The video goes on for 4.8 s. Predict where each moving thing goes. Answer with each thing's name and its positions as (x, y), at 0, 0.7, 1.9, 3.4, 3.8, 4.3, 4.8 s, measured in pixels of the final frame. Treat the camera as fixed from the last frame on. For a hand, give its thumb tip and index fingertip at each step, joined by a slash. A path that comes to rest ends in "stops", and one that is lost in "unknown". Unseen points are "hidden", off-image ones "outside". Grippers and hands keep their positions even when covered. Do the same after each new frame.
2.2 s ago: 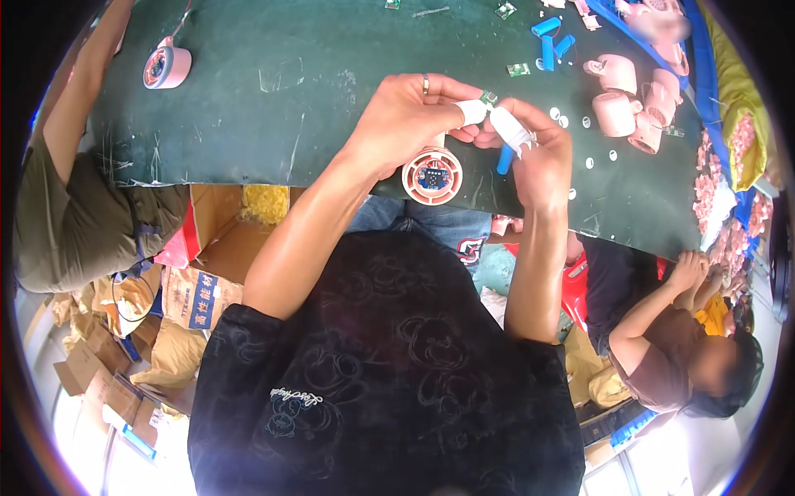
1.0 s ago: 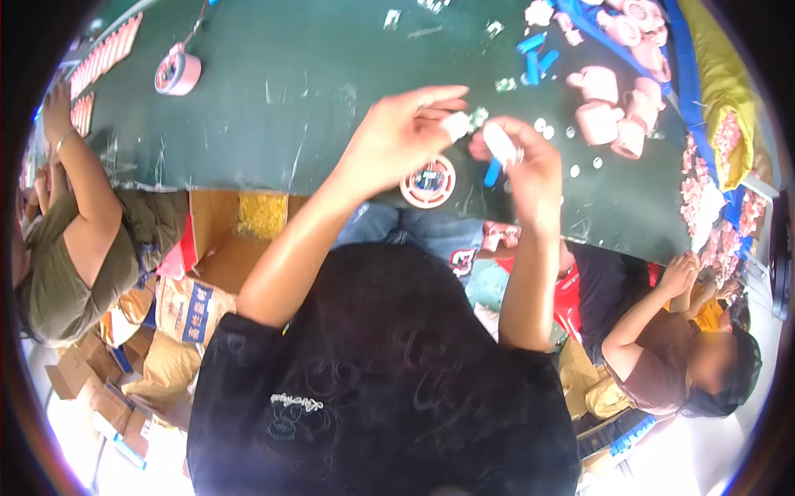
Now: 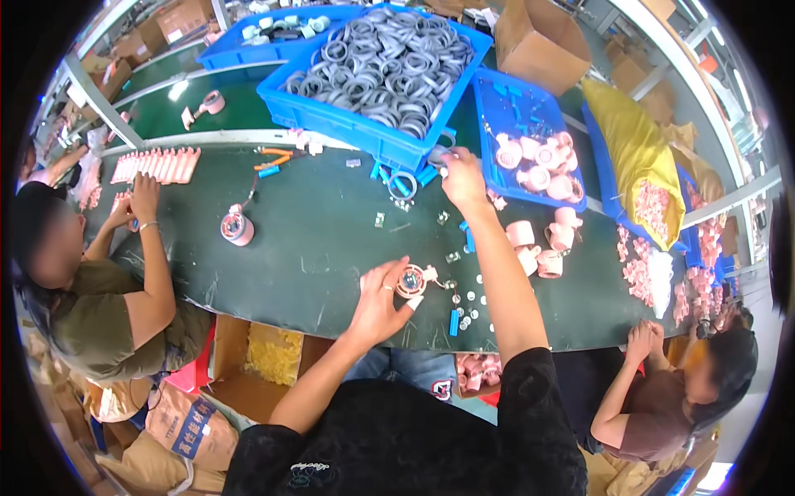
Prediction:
gray plastic ring: (441, 156) (425, 250) (439, 291) (437, 291) (431, 292) (431, 292) (425, 291)
left hand: (416, 301)/(407, 258) (420, 275)/(423, 258) (414, 306)/(420, 287) (413, 313)/(412, 274) (413, 316)/(408, 274) (409, 313)/(402, 264) (408, 314)/(399, 261)
right hand: (452, 175)/(445, 162) (463, 256)/(448, 245) (454, 314)/(451, 262) (427, 318)/(438, 270) (440, 317)/(431, 270) (448, 317)/(433, 271) (440, 313)/(427, 271)

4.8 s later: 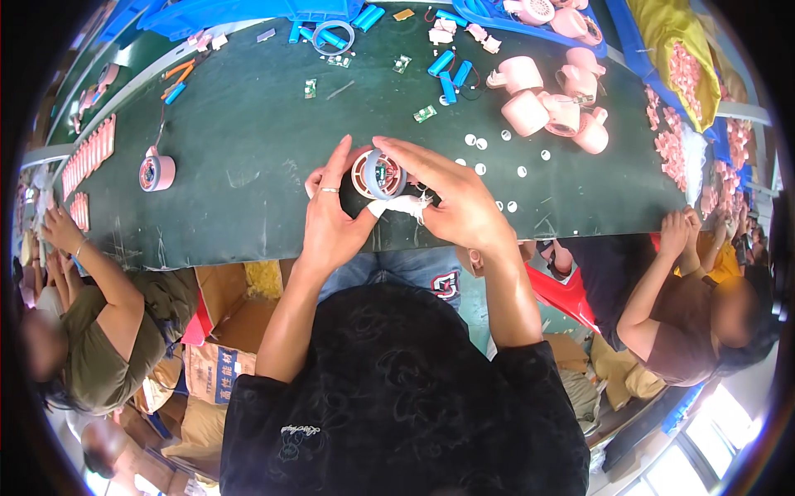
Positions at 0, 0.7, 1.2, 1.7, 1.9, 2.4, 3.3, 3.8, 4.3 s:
pink fan head with circuit board: (373, 174) (375, 174) (382, 172) (382, 169) (378, 171) (375, 171) (168, 167) stops
gray plastic ring: (384, 174) (373, 176) (381, 172) (380, 170) (376, 172) (373, 171) (162, 168) stops
pink fan head with circuit board: (519, 74) (519, 74) (519, 74) (519, 74) (519, 74) (519, 74) (508, 62) (385, 164) (349, 208)
left hand: (379, 202)/(347, 137) (380, 199)/(345, 130) (372, 184)/(359, 133) (370, 189)/(362, 135) (370, 185)/(363, 137) (387, 189)/(373, 137) (297, 192)/(284, 159) (354, 173)/(359, 156) (335, 157)/(339, 144)
right hand: (418, 198)/(382, 143) (422, 186)/(378, 150) (409, 188)/(393, 137) (404, 156)/(397, 142) (401, 157)/(395, 147) (406, 177)/(392, 149) (501, 90)/(505, 49) (395, 197)/(391, 139) (366, 64)/(358, 49)

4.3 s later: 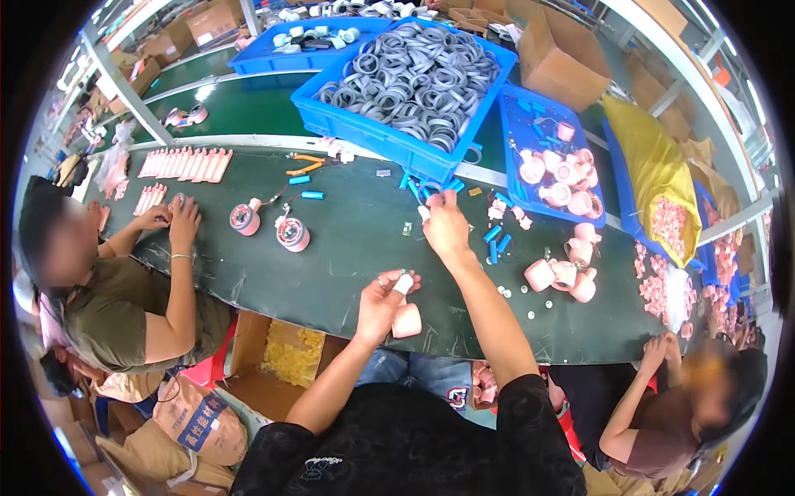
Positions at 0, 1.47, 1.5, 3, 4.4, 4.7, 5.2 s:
pink fan head with circuit board: (406, 319) (420, 317) (421, 317) (432, 315) (433, 319) stops
gray plastic ring: (429, 193) (431, 237) stops
blue battery: hidden hidden hidden (469, 270) hidden (465, 305) (457, 302)
left hand: (405, 280)/(408, 272) (418, 290)/(423, 274) (419, 290)/(424, 274) (439, 293)/(447, 279) (437, 295)/(440, 289) (431, 290)/(440, 267) (427, 288)/(433, 277)
right hand: (434, 218)/(432, 205) (468, 226)/(468, 208) (458, 225)/(460, 208) (466, 306)/(460, 275) (449, 305)/(448, 294) (453, 294)/(453, 288) (446, 291)/(444, 285)

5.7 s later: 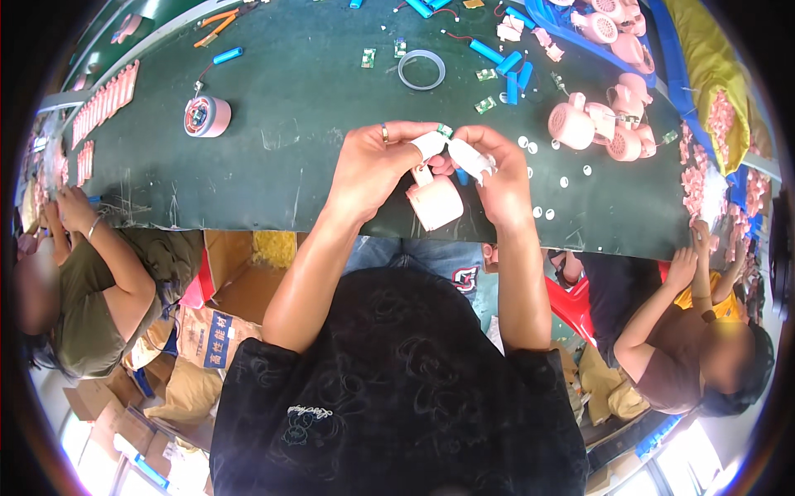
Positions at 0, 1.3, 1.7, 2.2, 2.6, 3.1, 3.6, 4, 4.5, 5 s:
pink fan head with circuit board: (435, 202) (426, 207) (425, 201) (410, 167) (401, 167) (401, 167) (401, 167) (413, 160) stops
gray plastic ring: (421, 69) (421, 69) (421, 69) (421, 69) (430, 98) (437, 167) (457, 159) (474, 163) (434, 154) (426, 156)
blue battery: (462, 175) (450, 182) (453, 185) (473, 229) stops
left hand: (429, 145)/(438, 129) (415, 144)/(426, 128) (422, 169)/(425, 120) (405, 188)/(441, 155) (394, 156)/(387, 110) (415, 173)/(413, 139) (421, 198)/(428, 149) (421, 188)/(420, 127) (411, 187)/(403, 128) (411, 188)/(404, 128)
right hand: (456, 158)/(448, 140) (446, 153)/(439, 139) (461, 156)/(459, 141) (473, 117)/(472, 81) (425, 134)/(432, 64) (460, 207)/(428, 119) (440, 215)/(462, 112) (457, 214)/(480, 135) (454, 187)/(438, 124) (442, 186)/(432, 128)

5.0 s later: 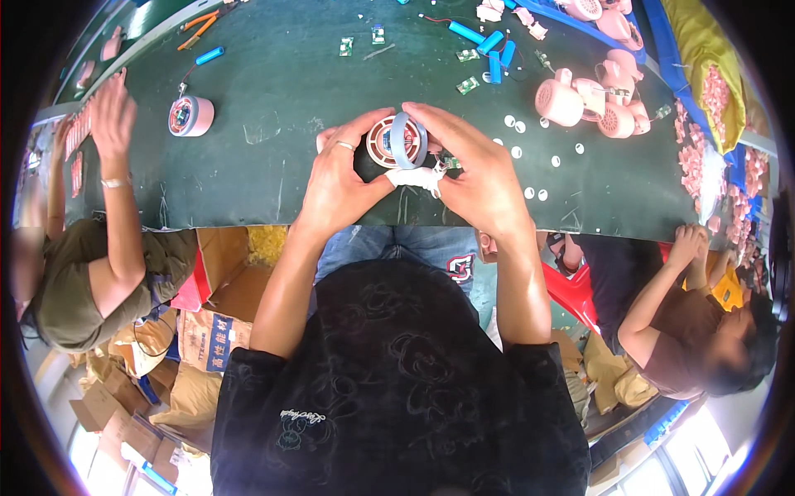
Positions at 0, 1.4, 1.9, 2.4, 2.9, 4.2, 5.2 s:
pink fan head with circuit board: (393, 141) (399, 138) (400, 135) (401, 135) (404, 134) (233, 116) (160, 143)
gray plastic ring: (407, 140) (398, 138) (399, 135) (400, 135) (403, 134) (228, 115) (154, 143)
blue battery: (451, 204) (451, 204) (451, 204) (451, 204) hidden (333, 133) (203, 64)
left hand: (397, 175)/(385, 114) (385, 141)/(380, 102) (379, 149)/(378, 102) (378, 147)/(381, 101) (384, 141)/(383, 98) (249, 117)/(218, 94) (418, 237)/(433, 226)
right hand: (426, 170)/(410, 110) (427, 151)/(399, 109) (413, 134)/(409, 116) (431, 134)/(418, 117) (431, 135)/(421, 112) (474, 221)/(465, 179) (496, 293)/(473, 280)

